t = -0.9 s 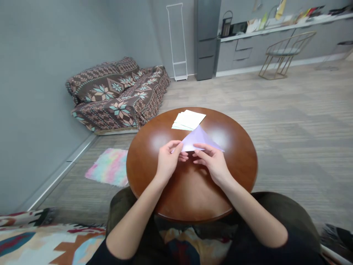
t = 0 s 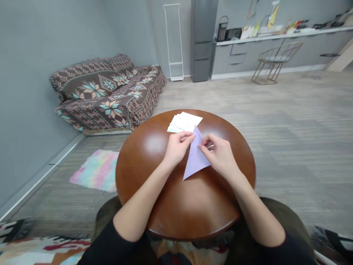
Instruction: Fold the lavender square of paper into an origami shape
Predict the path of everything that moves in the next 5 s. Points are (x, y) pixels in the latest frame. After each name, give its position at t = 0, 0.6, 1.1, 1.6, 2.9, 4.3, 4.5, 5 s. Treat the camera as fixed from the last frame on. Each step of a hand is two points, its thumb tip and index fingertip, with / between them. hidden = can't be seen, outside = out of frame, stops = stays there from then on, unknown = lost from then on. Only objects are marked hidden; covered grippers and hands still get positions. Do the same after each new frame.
lavender origami paper: (196, 158) (192, 170) (194, 172) (203, 151) (199, 142) (190, 131) (184, 130) (185, 143)
left hand: (196, 137)/(195, 137) (204, 154)/(195, 151) (203, 169)/(198, 169) (192, 141)/(194, 138) (206, 149)/(211, 148) (197, 138)/(199, 137) (193, 137)/(194, 136) (186, 151)/(176, 129)
right hand: (200, 146)/(203, 148) (203, 158)/(206, 151) (206, 157)/(208, 159) (217, 144)/(219, 145) (211, 139)/(222, 125) (206, 140)/(222, 130) (193, 151)/(199, 144) (201, 152)/(202, 154)

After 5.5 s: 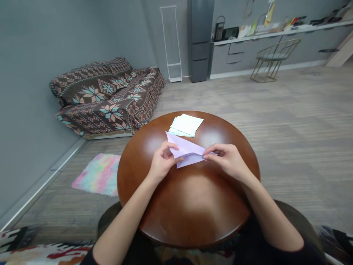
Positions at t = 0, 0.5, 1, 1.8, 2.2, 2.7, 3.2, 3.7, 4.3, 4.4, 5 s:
lavender origami paper: (187, 151) (187, 153) (184, 151) (192, 165) (194, 175) (200, 172) (199, 170) (197, 170) (199, 167) (199, 168) (200, 172)
left hand: (186, 158)/(178, 152) (182, 154)/(179, 151) (181, 151)/(178, 157) (182, 166)/(170, 150) (191, 170)/(188, 157) (203, 169)/(194, 173) (200, 167)/(192, 174) (199, 168)/(190, 173) (200, 165)/(191, 172) (201, 165)/(192, 172) (202, 169)/(194, 174)
right hand: (204, 156)/(204, 156) (204, 153)/(205, 152) (201, 154)/(202, 155) (206, 154)/(206, 155) (203, 161)/(202, 162) (207, 155)/(209, 150) (199, 160)/(201, 152) (207, 146)/(208, 148) (199, 156)/(200, 157) (199, 156)/(200, 157) (207, 145)/(212, 150)

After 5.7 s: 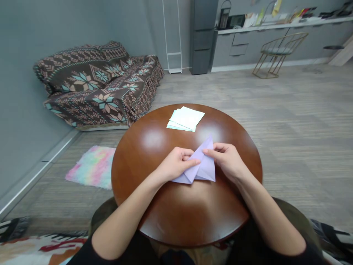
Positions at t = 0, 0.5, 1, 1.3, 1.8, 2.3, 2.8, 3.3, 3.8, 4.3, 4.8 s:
lavender origami paper: (200, 164) (201, 165) (196, 169) (189, 179) (190, 182) (190, 180) (192, 181) (191, 181) (192, 181) (191, 183) (197, 179)
left hand: (203, 162)/(194, 168) (204, 164)/(195, 169) (201, 156)/(198, 157) (202, 155)/(200, 156) (201, 154)/(199, 156) (196, 148)/(195, 152) (196, 149)/(195, 152) (195, 149)/(194, 151) (195, 148)/(193, 149) (191, 145)/(191, 148) (195, 151)/(195, 154)
right hand: (203, 151)/(203, 152) (203, 151)/(201, 154) (200, 155)/(199, 158) (192, 163)/(190, 165) (191, 165)/(189, 166) (189, 163)/(188, 166) (190, 165)/(189, 166) (190, 163)/(190, 167) (190, 164)/(191, 168) (188, 167)/(189, 170) (193, 158)/(194, 164)

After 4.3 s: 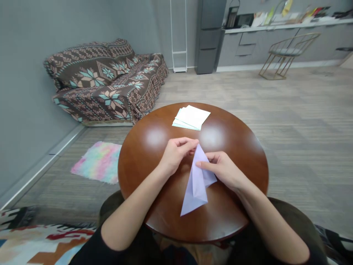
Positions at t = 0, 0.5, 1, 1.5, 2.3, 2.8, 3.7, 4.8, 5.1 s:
lavender origami paper: (198, 180) (204, 177) (207, 178) (206, 182) (210, 186) (210, 185) (210, 185) (204, 175) (202, 173)
left hand: (199, 143)/(199, 146) (202, 149)/(202, 152) (205, 150)/(204, 154) (204, 148)/(201, 148) (204, 148)/(202, 149) (206, 151)/(205, 153) (206, 150)/(205, 153) (198, 142)/(197, 144) (197, 141)/(195, 143)
right hand: (196, 164)/(196, 168) (200, 156)/(200, 163) (203, 154)/(202, 157) (201, 157)/(201, 160) (202, 155)/(203, 159) (203, 154)/(204, 158) (203, 155)/(202, 157) (203, 163)/(204, 164) (203, 164)/(202, 165)

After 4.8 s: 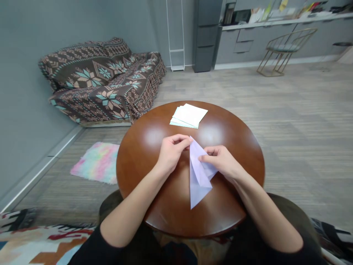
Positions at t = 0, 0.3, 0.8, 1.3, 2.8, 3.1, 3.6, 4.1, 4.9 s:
lavender origami paper: (200, 172) (198, 170) (197, 169) (196, 175) (197, 167) (198, 166) (196, 162) (203, 148) (204, 149)
left hand: (193, 140)/(192, 141) (192, 138)/(191, 141) (196, 142)/(192, 142) (185, 133)/(184, 135) (196, 142)/(190, 146) (195, 140)/(189, 144) (190, 133)/(187, 139) (203, 149)/(195, 148) (195, 142)/(187, 147)
right hand: (199, 160)/(200, 161) (198, 161)/(198, 162) (198, 159)/(199, 160) (196, 163)/(199, 165) (198, 159)/(199, 160) (198, 157)/(198, 159) (197, 158)/(199, 160) (205, 146)/(206, 150) (211, 142)/(212, 144)

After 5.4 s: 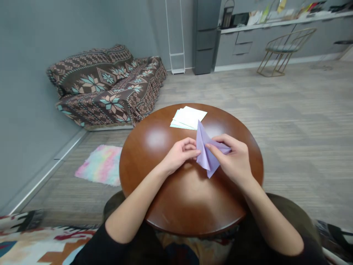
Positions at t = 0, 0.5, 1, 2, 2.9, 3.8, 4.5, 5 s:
lavender origami paper: (208, 151) (204, 138) (197, 145) (195, 144) (195, 151) (197, 155) (197, 156) (196, 159)
left hand: (203, 152)/(199, 148) (197, 148)/(195, 132) (192, 143)/(197, 138) (188, 136)/(191, 132) (192, 138)/(191, 137) (190, 137)/(189, 136) (197, 145)/(195, 142) (184, 134)/(185, 135)
right hand: (210, 144)/(209, 146) (203, 152)/(199, 151) (202, 153)/(196, 154) (201, 149)/(197, 150) (200, 147)/(203, 152) (205, 149)/(207, 156) (201, 151)/(202, 154) (200, 156)/(203, 161)

